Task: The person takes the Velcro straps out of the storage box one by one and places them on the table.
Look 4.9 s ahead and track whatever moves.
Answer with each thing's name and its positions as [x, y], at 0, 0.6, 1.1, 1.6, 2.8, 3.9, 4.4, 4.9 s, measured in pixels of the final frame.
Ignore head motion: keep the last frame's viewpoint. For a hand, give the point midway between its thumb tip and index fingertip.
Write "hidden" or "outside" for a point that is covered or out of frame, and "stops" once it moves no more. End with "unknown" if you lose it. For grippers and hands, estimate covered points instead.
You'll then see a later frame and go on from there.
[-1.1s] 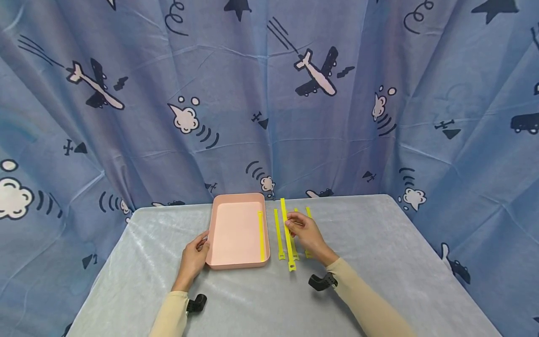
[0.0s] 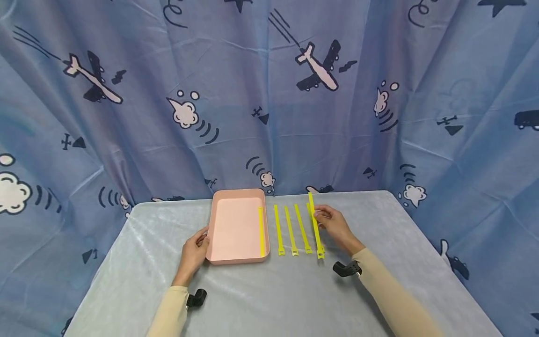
yellow Velcro strap: [316, 226] [326, 223] [328, 223] [327, 224] [326, 228] hidden [326, 227] [326, 227]
right hand: [323, 211] [334, 208] [335, 209] [335, 212] [329, 211] [307, 210] [297, 216] [286, 217]

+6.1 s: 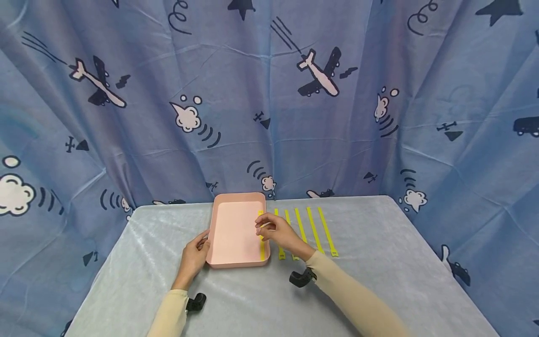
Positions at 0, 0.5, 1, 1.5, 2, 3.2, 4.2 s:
right hand: [266, 226] [261, 232] [261, 236] [262, 241] [260, 244] [261, 238] [260, 236]

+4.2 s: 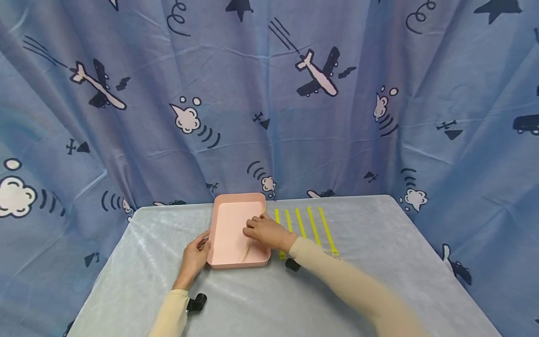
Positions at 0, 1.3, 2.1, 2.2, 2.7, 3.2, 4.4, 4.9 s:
yellow Velcro strap: [253, 237] [255, 218] [268, 220] [269, 220] [285, 221] [302, 224] [338, 227] [342, 229]
right hand: [260, 236] [262, 218] [275, 208] [277, 209] [292, 209] [309, 211] [344, 213] [350, 215]

